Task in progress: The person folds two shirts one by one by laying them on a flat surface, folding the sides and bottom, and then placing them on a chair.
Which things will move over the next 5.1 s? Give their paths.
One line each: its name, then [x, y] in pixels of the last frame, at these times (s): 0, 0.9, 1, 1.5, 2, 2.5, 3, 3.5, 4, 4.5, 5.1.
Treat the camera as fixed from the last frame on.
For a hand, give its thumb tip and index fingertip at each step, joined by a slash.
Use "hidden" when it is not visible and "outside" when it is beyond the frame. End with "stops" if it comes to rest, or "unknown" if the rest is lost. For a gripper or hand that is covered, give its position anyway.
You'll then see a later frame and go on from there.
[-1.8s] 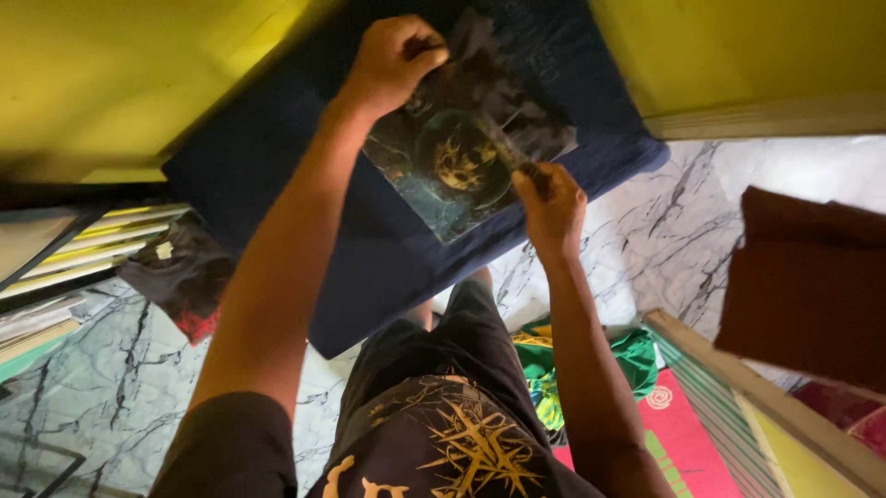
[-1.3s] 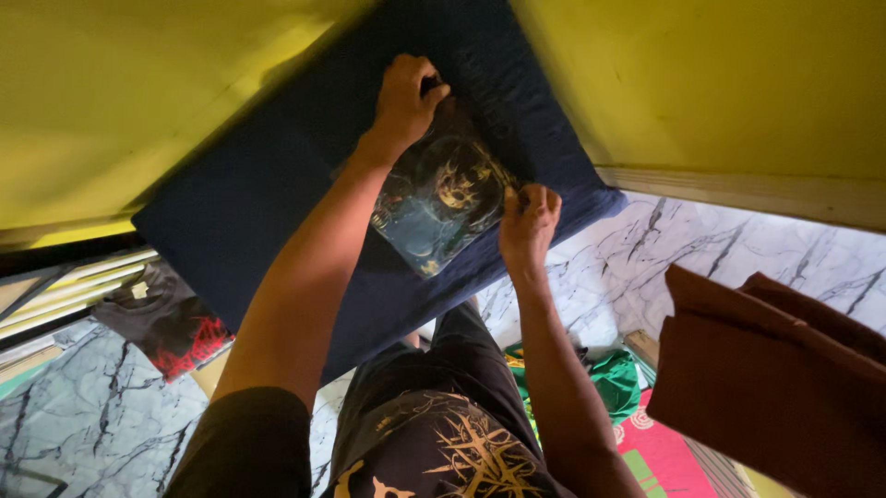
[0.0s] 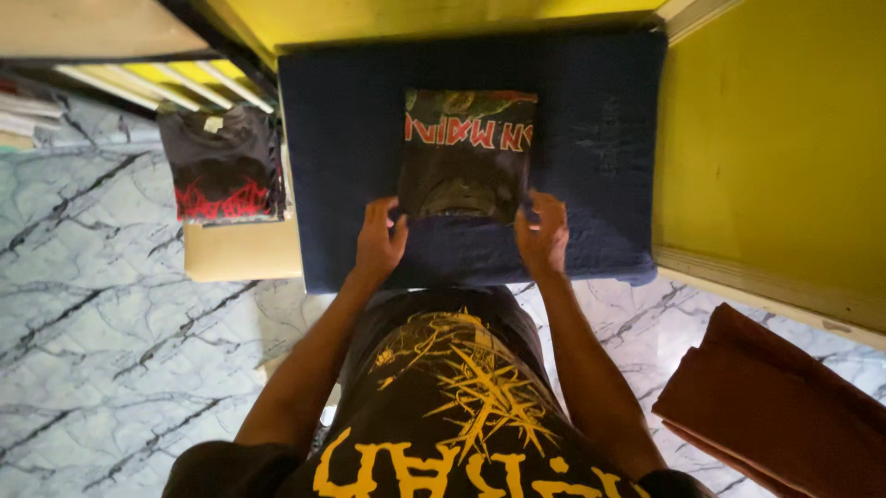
black Iron Maiden T-shirt with red lettering: [467, 155] [468, 149] [468, 149] [471, 149] [468, 145] [468, 145] [473, 154] [508, 162] [499, 164] [471, 196] [483, 198]
left hand: [401, 223]/[395, 205] [419, 163]/[395, 153] [420, 146]/[397, 140] [426, 87]/[407, 107] [409, 95]/[406, 111] [423, 175]/[412, 187] [452, 203]/[430, 201] [463, 154]/[440, 149] [455, 155]/[443, 168] [474, 278]/[461, 288] [428, 199]/[417, 200]
right hand: [520, 211]/[532, 196] [505, 201]/[518, 202] [504, 196]/[529, 191] [534, 100]/[531, 111] [526, 90]/[535, 101] [510, 180]/[521, 182] [538, 171]/[551, 164] [572, 150]/[601, 149] [520, 216]/[527, 211] [530, 157]/[565, 130] [525, 202]/[543, 202]

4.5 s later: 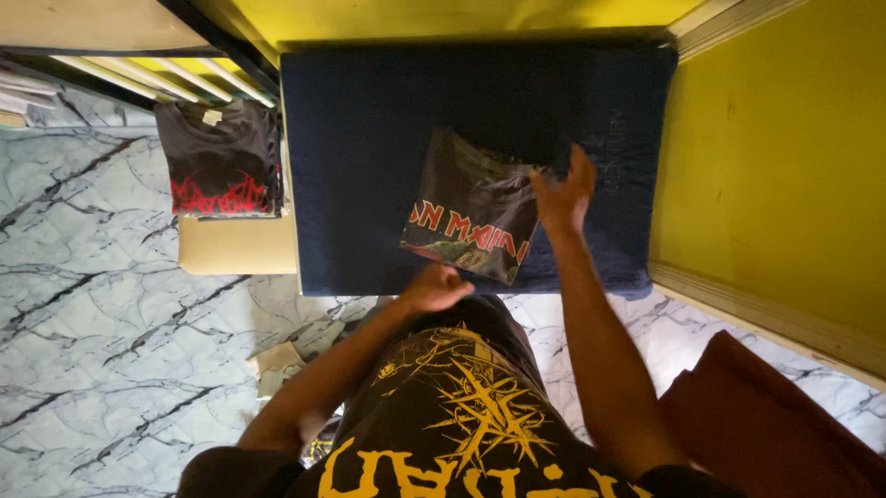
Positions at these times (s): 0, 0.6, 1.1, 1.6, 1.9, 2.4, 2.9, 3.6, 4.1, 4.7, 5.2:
black Iron Maiden T-shirt with red lettering: [473, 208] [484, 210] [481, 209] [486, 206] [484, 209] [291, 208] [195, 148] [195, 137] [204, 162] stops
left hand: [472, 289]/[458, 298] [430, 208]/[419, 208] [424, 198]/[413, 202] [446, 187]/[422, 191] [434, 199]/[417, 196] [213, 214]/[210, 214] [114, 143]/[108, 147] [181, 179]/[166, 151] [173, 184]/[150, 157] [223, 344]/[172, 350] [288, 453]/[249, 483]
right hand: [536, 172]/[572, 147] [528, 216]/[545, 217] [528, 236]/[534, 243] [522, 213]/[535, 214] [511, 220]/[524, 206] [302, 208]/[322, 182] [210, 145]/[229, 127] [186, 192]/[183, 162] [175, 188]/[188, 157] [219, 311]/[205, 286] [268, 438]/[250, 427]

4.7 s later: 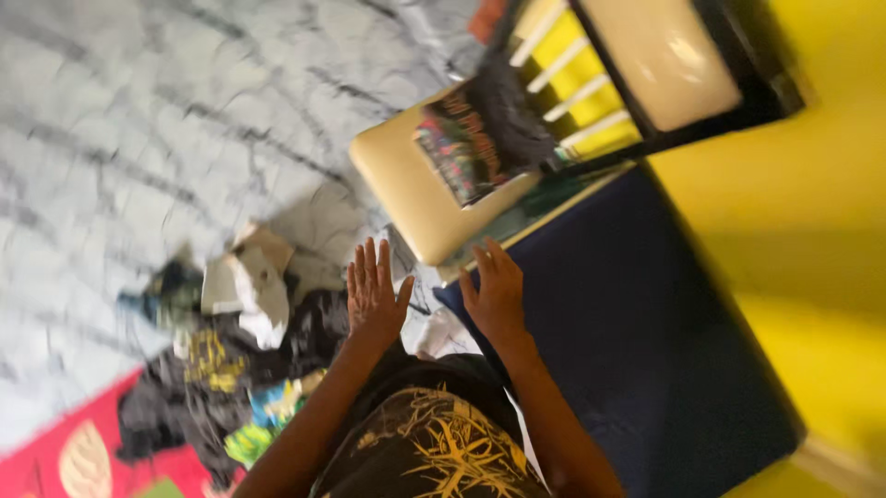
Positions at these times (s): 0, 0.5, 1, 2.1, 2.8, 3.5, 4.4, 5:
black Nirvana T-shirt with yellow lettering: [221, 360] [221, 360] [221, 360] [221, 360] [221, 360] [207, 396] outside outside
left hand: [412, 277]/[382, 240] [333, 393]/[282, 381] outside [257, 442]/[240, 446] [262, 394]/[250, 402] [257, 434]/[267, 413] outside outside
right hand: [461, 269]/[476, 245] [350, 372]/[348, 349] [253, 481]/[245, 460] [278, 390]/[281, 381] [251, 378]/[232, 371] [252, 412]/[250, 411] outside outside

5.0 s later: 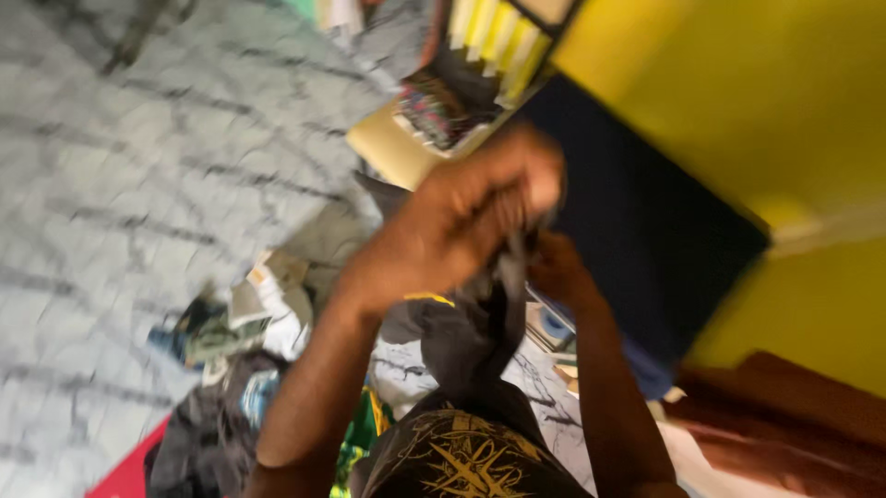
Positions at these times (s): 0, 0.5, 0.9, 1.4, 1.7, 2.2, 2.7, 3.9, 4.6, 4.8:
black Nirvana T-shirt with yellow lettering: [468, 304] [714, 114] [663, 155] [644, 154] [672, 110] [634, 139] [612, 134] [734, 34] [705, 52] outside
right hand: [525, 250]/[528, 239] [665, 194]/[665, 184] [663, 199]/[683, 201] [623, 231]/[612, 235] [649, 175]/[633, 175] [631, 193]/[622, 202] [580, 208]/[575, 225] [734, 90]/[719, 87] [665, 106]/[656, 112] [778, 95]/[768, 96]

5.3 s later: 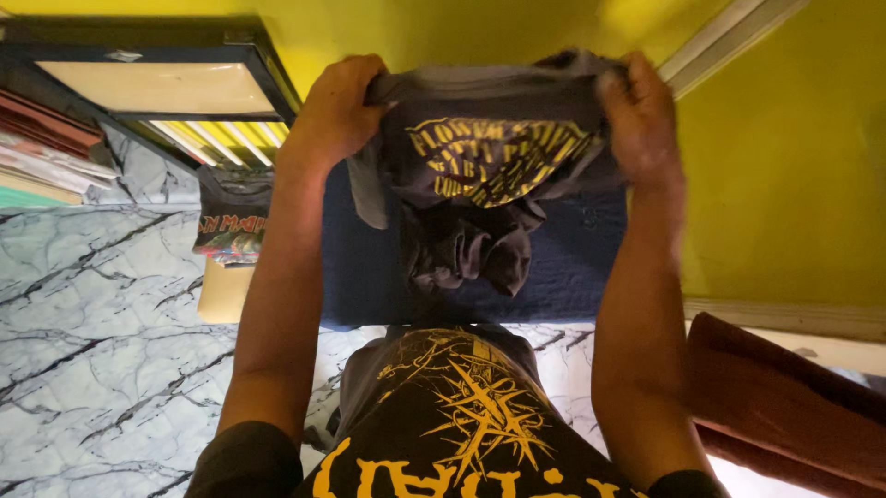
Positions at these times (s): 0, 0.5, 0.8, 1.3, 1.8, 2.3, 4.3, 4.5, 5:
black Nirvana T-shirt with yellow lettering: [485, 159] [469, 185] [461, 206] [469, 178] [455, 189] [453, 209] [478, 75] [492, 125] [458, 200]
left hand: [389, 104]/[379, 80] [361, 120]/[363, 108] [384, 211]/[366, 190] [350, 97]/[341, 73] [423, 276]/[396, 269] [352, 299]/[353, 285] [230, 62]/[232, 36] [305, 176]/[317, 147] [345, 290]/[356, 261]
right hand: [593, 83]/[601, 82] [566, 165]/[585, 149] [551, 241]/[563, 240] [587, 124]/[616, 114] [497, 273]/[540, 258] [550, 306]/[548, 306] [872, 60]/[836, 18] [747, 243]/[754, 216] [589, 311]/[583, 316]

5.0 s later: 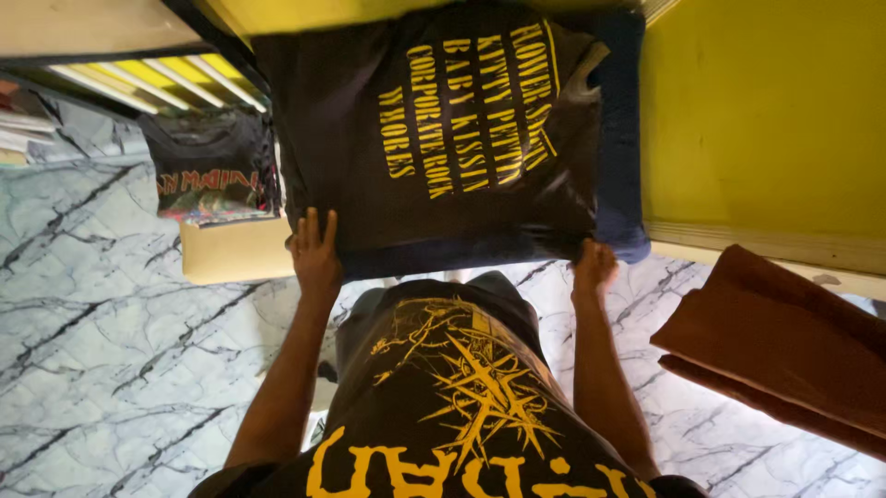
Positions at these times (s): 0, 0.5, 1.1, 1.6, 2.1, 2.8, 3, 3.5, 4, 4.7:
black Nirvana T-shirt with yellow lettering: [443, 131] [435, 137] [438, 133] [439, 134] [440, 132] [437, 139] [434, 142] [435, 141] [444, 166] [443, 126]
left hand: [328, 248]/[334, 215] [307, 250]/[285, 225] [279, 238]/[274, 239] [275, 250]/[265, 254] [270, 248]/[274, 255] [276, 253]/[264, 257] [282, 260]/[264, 264] [297, 270]/[289, 248] [305, 290]/[302, 281] [270, 180]/[228, 176]
right hand: [595, 245]/[588, 251] [580, 258]/[601, 255] [580, 197]/[595, 199] [606, 209]/[617, 216] [599, 174]/[607, 187] [582, 246]/[593, 249] [570, 256]/[594, 257] [572, 262]/[579, 259] [584, 293]/[589, 289] [622, 121]/[670, 98]

